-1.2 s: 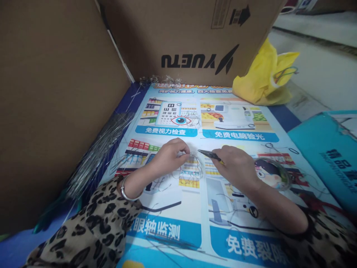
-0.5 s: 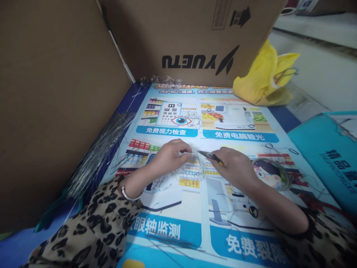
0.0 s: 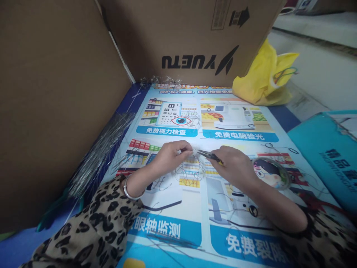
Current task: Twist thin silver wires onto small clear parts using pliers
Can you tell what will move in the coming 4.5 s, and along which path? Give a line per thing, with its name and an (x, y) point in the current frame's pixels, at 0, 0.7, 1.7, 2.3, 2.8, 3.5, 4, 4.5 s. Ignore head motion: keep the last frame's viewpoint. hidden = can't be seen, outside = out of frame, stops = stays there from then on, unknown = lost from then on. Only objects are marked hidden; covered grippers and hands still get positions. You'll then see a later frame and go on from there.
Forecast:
pliers with yellow and black handles: (212, 156) (213, 158) (205, 157) (204, 158) (204, 158) (204, 160) stops

